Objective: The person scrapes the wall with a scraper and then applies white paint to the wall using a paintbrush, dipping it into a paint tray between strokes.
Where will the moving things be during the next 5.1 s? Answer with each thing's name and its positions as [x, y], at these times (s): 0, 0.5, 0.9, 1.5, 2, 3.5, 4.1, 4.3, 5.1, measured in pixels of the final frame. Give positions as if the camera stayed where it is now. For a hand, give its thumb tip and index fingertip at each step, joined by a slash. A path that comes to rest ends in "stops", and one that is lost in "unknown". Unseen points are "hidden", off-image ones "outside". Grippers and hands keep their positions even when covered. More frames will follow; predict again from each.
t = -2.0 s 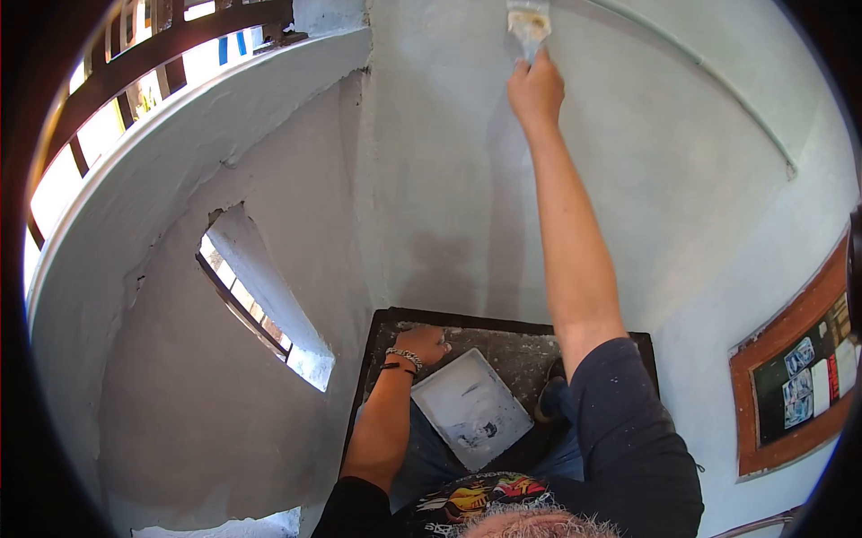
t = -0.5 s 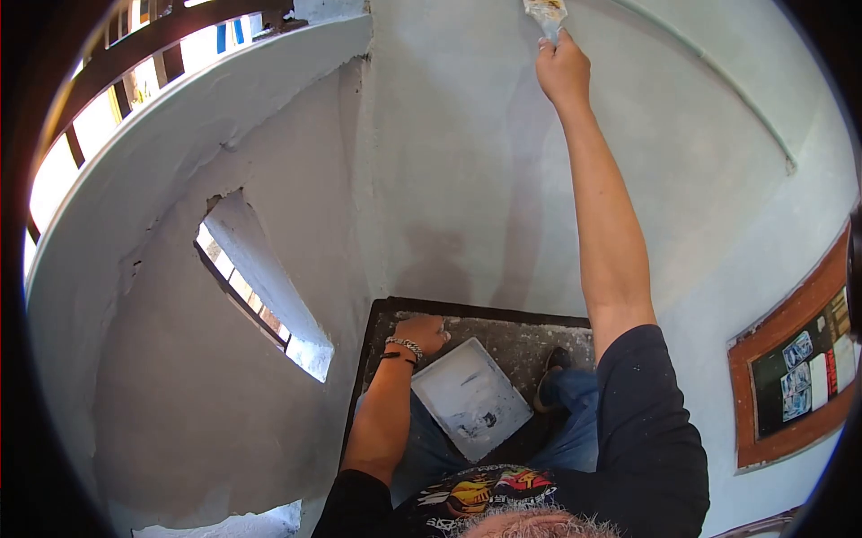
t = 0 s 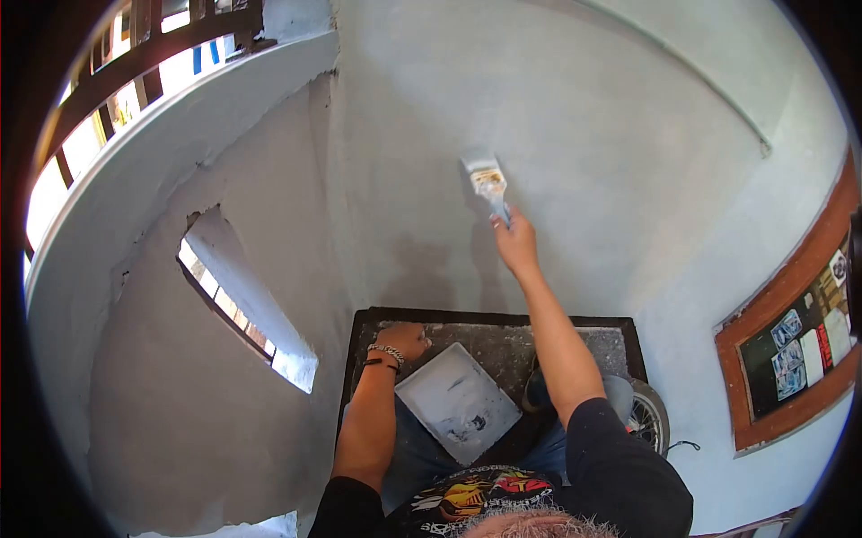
wide paintbrush: [490, 186] [551, 67] [494, 159] [500, 87] [464, 281] [445, 413] [495, 308] [512, 218] [520, 139]
left hand: [430, 343]/[418, 339] [434, 343]/[421, 340] [432, 342]/[420, 341] [430, 344]/[417, 341] [416, 332]/[406, 331] [421, 336]/[412, 333] [423, 337]/[413, 334] stops
right hand: [498, 217]/[502, 207] [551, 96]/[556, 93] [496, 191]/[500, 184] [507, 98]/[502, 102] [469, 302]/[467, 306] [459, 420]/[449, 411] [518, 327]/[510, 333] [532, 241]/[526, 243] [514, 179]/[522, 172]

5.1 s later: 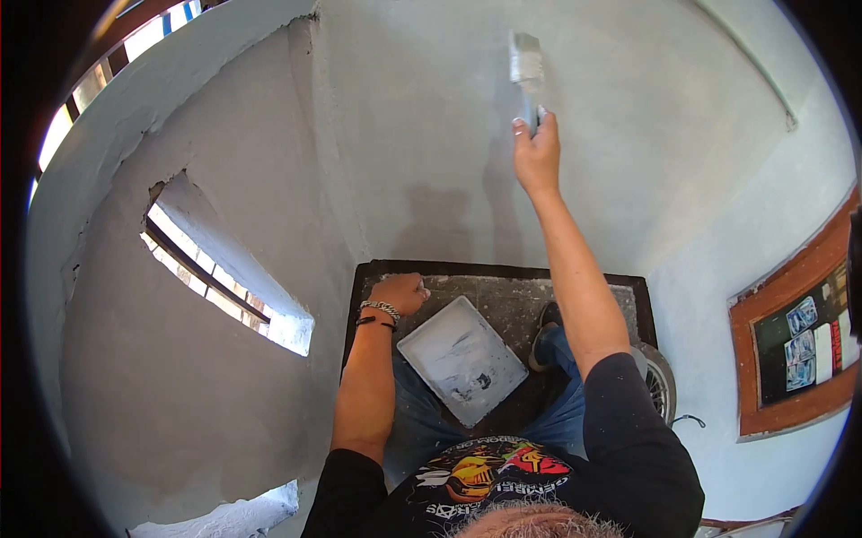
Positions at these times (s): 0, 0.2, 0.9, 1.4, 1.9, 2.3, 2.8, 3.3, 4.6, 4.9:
wide paintbrush: [528, 75] [492, 103] [469, 116] [426, 105] [429, 116] [428, 113] [419, 136] [458, 167] [485, 137] [478, 182]
right hand: [521, 120]/[530, 112] [490, 144]/[504, 131] [471, 157]/[479, 139] [424, 146]/[436, 128] [440, 155]/[448, 134] [442, 152]/[449, 130] [415, 169]/[424, 157] [459, 194]/[463, 185] [476, 167]/[473, 167] [479, 206]/[476, 210]

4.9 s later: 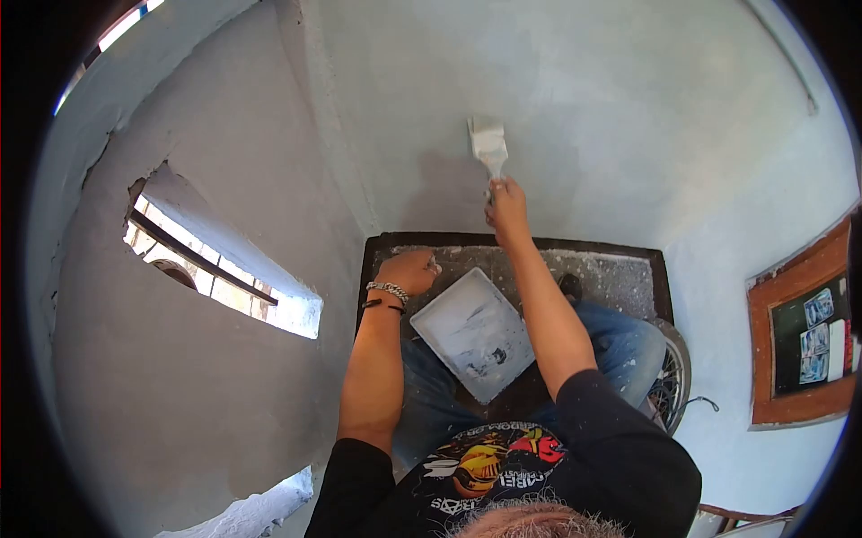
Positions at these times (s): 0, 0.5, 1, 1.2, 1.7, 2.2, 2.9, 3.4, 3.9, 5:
wide paintbrush: [490, 151] [489, 164] [428, 128] [441, 134] [457, 163] [513, 183] [516, 115] [520, 210] [507, 207] [426, 156]
right hand: [492, 176]/[489, 181] [494, 188]/[489, 195] [440, 159]/[431, 163] [446, 161]/[441, 169] [463, 189]/[457, 194] [518, 200]/[512, 204] [515, 144]/[509, 150] [531, 236]/[523, 240] [517, 240]/[510, 244] [427, 184]/[433, 188]

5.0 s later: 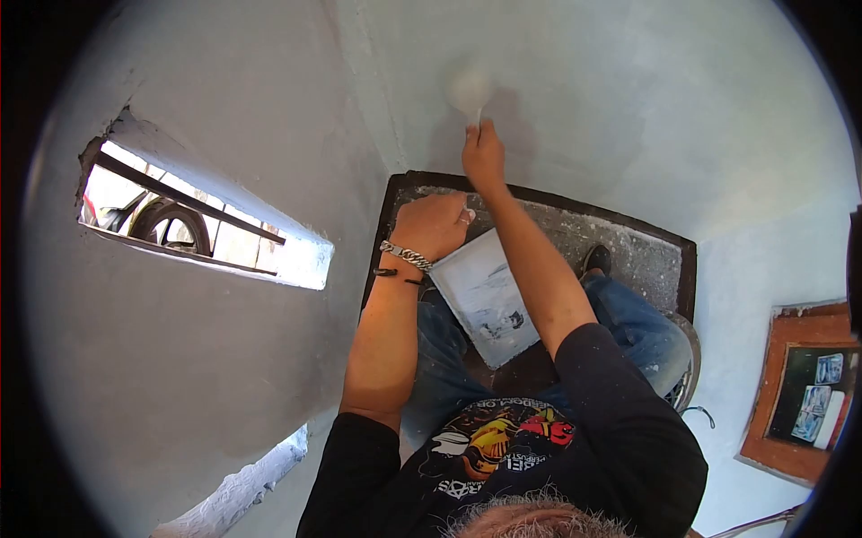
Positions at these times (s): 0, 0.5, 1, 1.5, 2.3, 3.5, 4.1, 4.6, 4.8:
wide paintbrush: [471, 94] [557, 114] [609, 184] [576, 200] [482, 284] [520, 286] [528, 278] [642, 144] [690, 36]
left hand: [469, 214]/[455, 216] [477, 221]/[462, 221] [492, 214]/[478, 214] [475, 209]/[467, 208] [481, 211]/[471, 208] [485, 215]/[472, 209] [451, 218]/[442, 220] [455, 217]/[448, 215] [462, 220]/[451, 214]
right hand: [469, 127]/[475, 132] [553, 143]/[547, 154] [609, 216]/[598, 216] [579, 228]/[576, 228] [500, 305]/[493, 293] [526, 303]/[534, 287] [544, 306]/[547, 293] [663, 193]/[668, 179] [723, 73]/[723, 73]

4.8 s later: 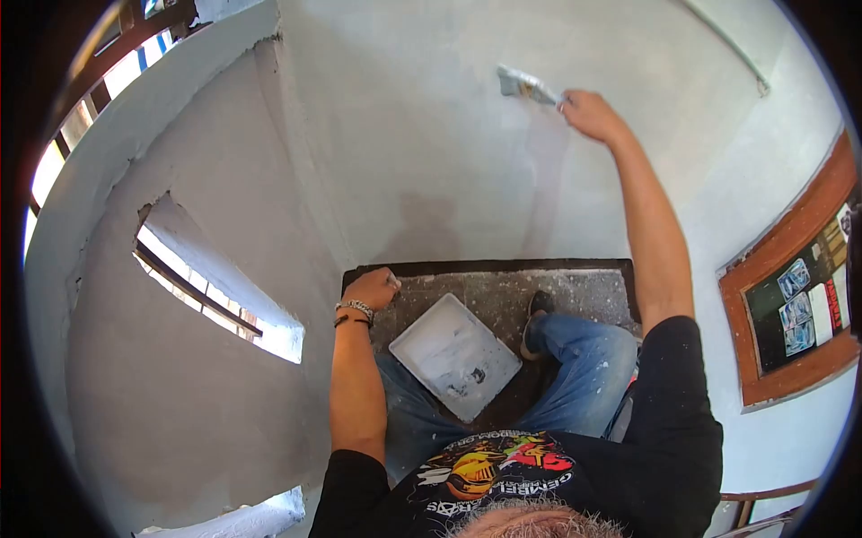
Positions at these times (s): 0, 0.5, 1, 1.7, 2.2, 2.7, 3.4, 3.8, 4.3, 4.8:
wide paintbrush: [529, 89] [522, 125] [506, 114] [507, 134] [505, 128] outside outside outside outside outside
left hand: [397, 283]/[390, 282] [407, 283]/[400, 283] [412, 280]/[403, 280] stops
right hand: [560, 104]/[564, 103] [553, 122]/[561, 121] [547, 106]/[545, 106] [540, 129]/[541, 127] [543, 120]/[538, 118] outside outside [537, 16]/[529, 28] outside outside

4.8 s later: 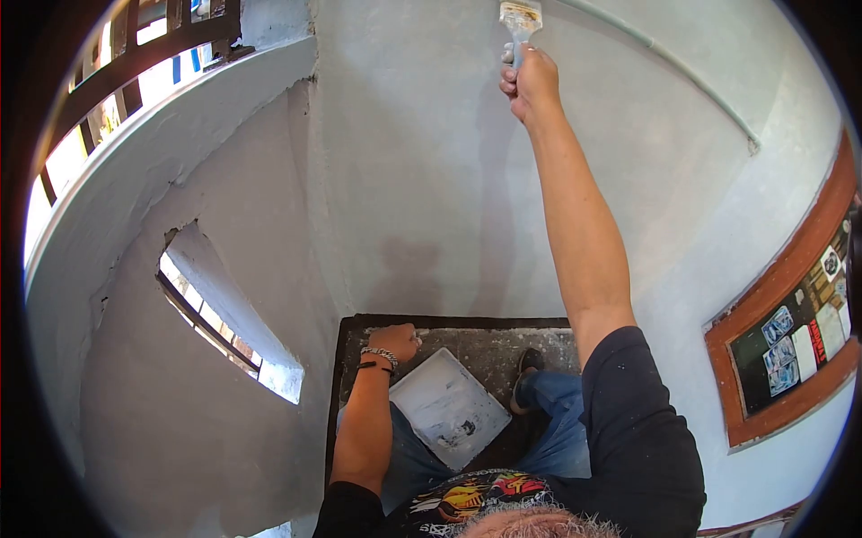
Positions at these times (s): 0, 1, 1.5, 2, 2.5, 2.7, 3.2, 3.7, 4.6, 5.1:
wide paintbrush: [520, 23] [534, 71] [509, 89] [525, 83] [522, 97] [522, 87] [526, 77] [525, 100] [503, 130] [493, 155]
right hand: [524, 50]/[512, 56] [533, 109]/[527, 112] [503, 123]/[503, 131] [516, 123]/[515, 132] [512, 133]/[514, 138] [529, 124]/[534, 126] [539, 110]/[538, 121] [543, 127]/[534, 139] [503, 162]/[499, 172] [494, 190]/[493, 200]

